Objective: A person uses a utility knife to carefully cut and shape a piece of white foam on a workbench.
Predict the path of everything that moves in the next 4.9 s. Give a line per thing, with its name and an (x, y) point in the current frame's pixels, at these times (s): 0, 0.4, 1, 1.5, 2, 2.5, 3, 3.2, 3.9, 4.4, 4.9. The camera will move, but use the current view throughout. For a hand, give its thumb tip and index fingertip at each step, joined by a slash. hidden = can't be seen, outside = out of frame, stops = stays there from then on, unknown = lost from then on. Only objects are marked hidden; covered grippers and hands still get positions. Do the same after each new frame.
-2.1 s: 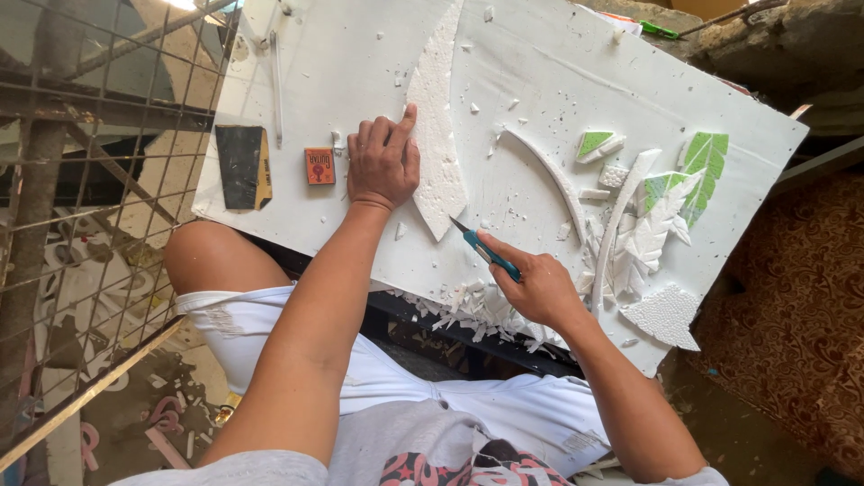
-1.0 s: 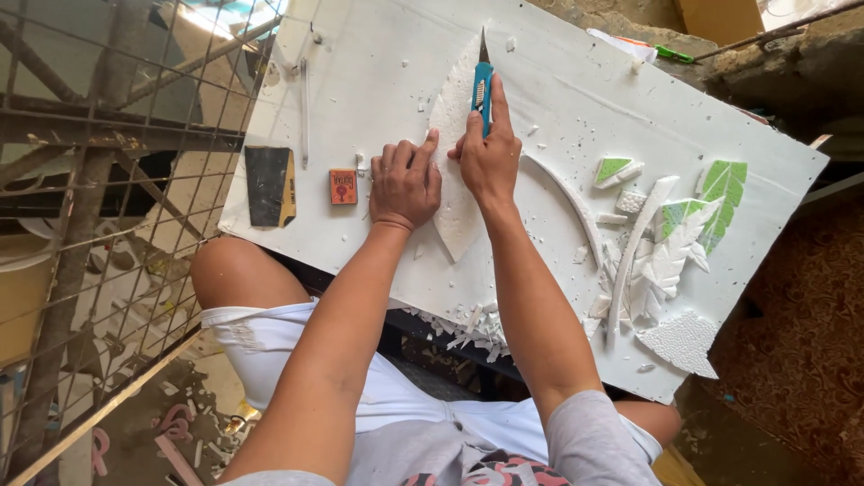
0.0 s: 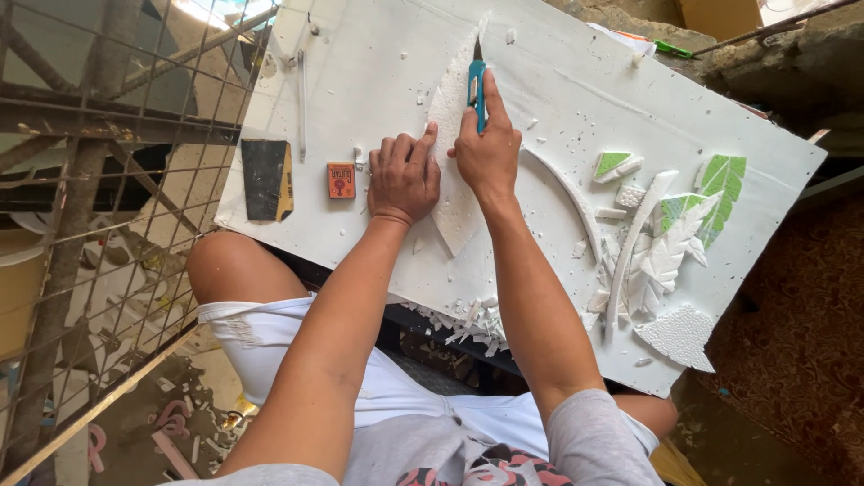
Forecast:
blue utility knife: (477, 85) (471, 137) (471, 185) (480, 143) (470, 130) (463, 159) (466, 190) (472, 204) (496, 252) (537, 230) (483, 187)
right hand: (475, 113)/(487, 68) (472, 165)/(478, 122) (477, 212)/(479, 171) (476, 172)/(490, 129) (466, 158)/(479, 116) (463, 187)/(471, 145) (473, 213)/(474, 174) (484, 227)/(477, 189) (514, 273)/(497, 241) (537, 255)/(537, 224) (483, 205)/(483, 190)

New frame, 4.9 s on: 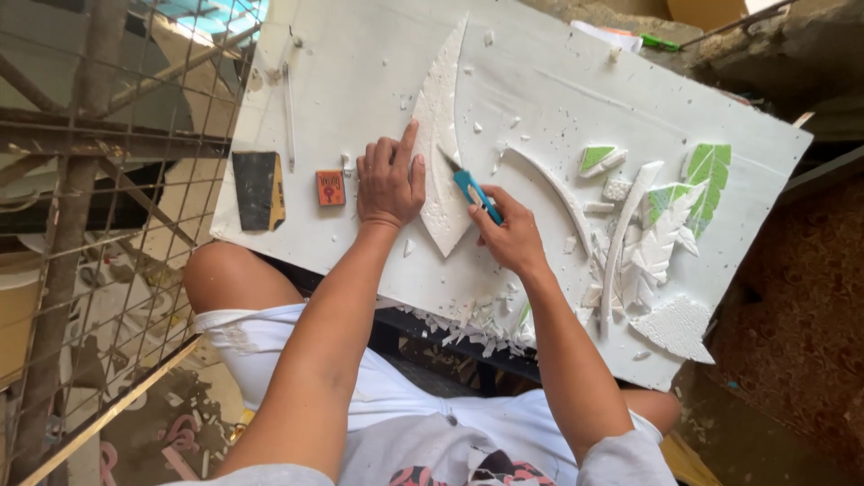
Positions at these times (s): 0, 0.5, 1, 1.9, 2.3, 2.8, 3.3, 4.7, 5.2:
blue utility knife: (468, 186) (483, 180) (496, 163) (484, 210) (466, 97) (465, 90) (511, 51) (523, 3) (479, 152)
long thin white foam strip: hidden (446, 99) (454, 98) (470, 97) stops
right hand: (469, 204)/(470, 190) (485, 194)/(478, 187) (496, 177)/(505, 168) (488, 232)/(486, 202) (470, 124)/(474, 98) (470, 116)/(475, 91) (490, 72)/(505, 58) (505, 9)/(519, 49) (438, 183)/(470, 185)

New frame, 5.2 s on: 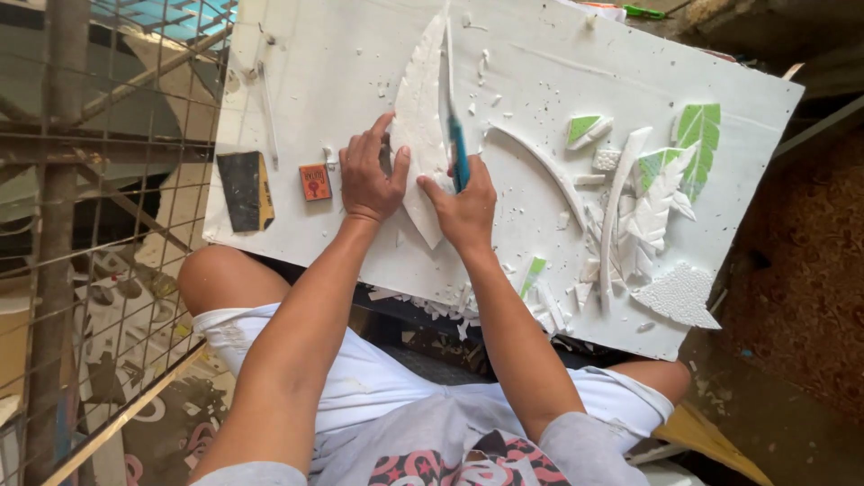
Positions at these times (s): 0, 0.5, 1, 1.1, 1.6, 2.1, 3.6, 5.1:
blue utility knife: (456, 142) (481, 143) (466, 125) (463, 119) (475, 184) (457, 202) (484, 180) (469, 138)
large curved white foam leaf: (421, 128) (401, 99) (396, 83) (401, 83) (382, 78) (388, 87) (385, 56) (406, 152)
short white foam sliver: hidden hidden (470, 161) (470, 164) (475, 204) stops
left hand: (405, 152)/(392, 116) (389, 105)/(366, 78) (392, 105)/(368, 81) (396, 104)/(375, 82) (363, 74)/(336, 61) (364, 74)/(341, 58) (361, 71)/(349, 60) (396, 172)/(375, 169)
right hand: (419, 178)/(452, 176) (439, 171)/(465, 170) (428, 154)/(444, 154) (428, 154)/(443, 154) (478, 207)/(479, 215) (467, 216)/(470, 234) (480, 198)/(479, 206) (440, 160)/(444, 162)

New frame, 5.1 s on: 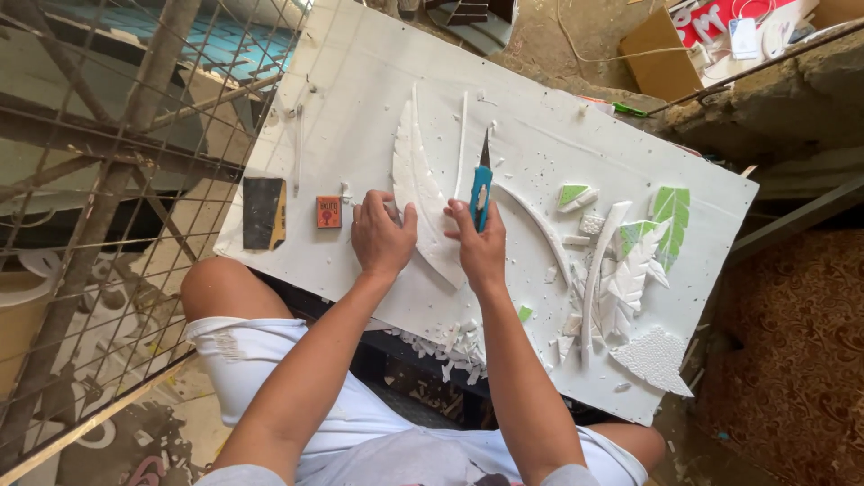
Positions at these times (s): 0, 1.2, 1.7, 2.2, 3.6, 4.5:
blue utility knife: (482, 186) (473, 164) (435, 111) (467, 117) (441, 188) (427, 185)
long thin white foam strip: (462, 146) (462, 146) (421, 108) (432, 123) (442, 129) (442, 129)
left hand: (410, 208)/(391, 202) (425, 217)/(417, 185) (420, 220)/(411, 181) (419, 220)/(414, 181) (416, 209)/(412, 171) (417, 207)/(413, 172)
right hand: (455, 200)/(457, 204) (463, 187)/(465, 186) (427, 124)/(427, 119) (452, 135)/(458, 127) (435, 219)/(449, 177) (419, 214)/(431, 175)

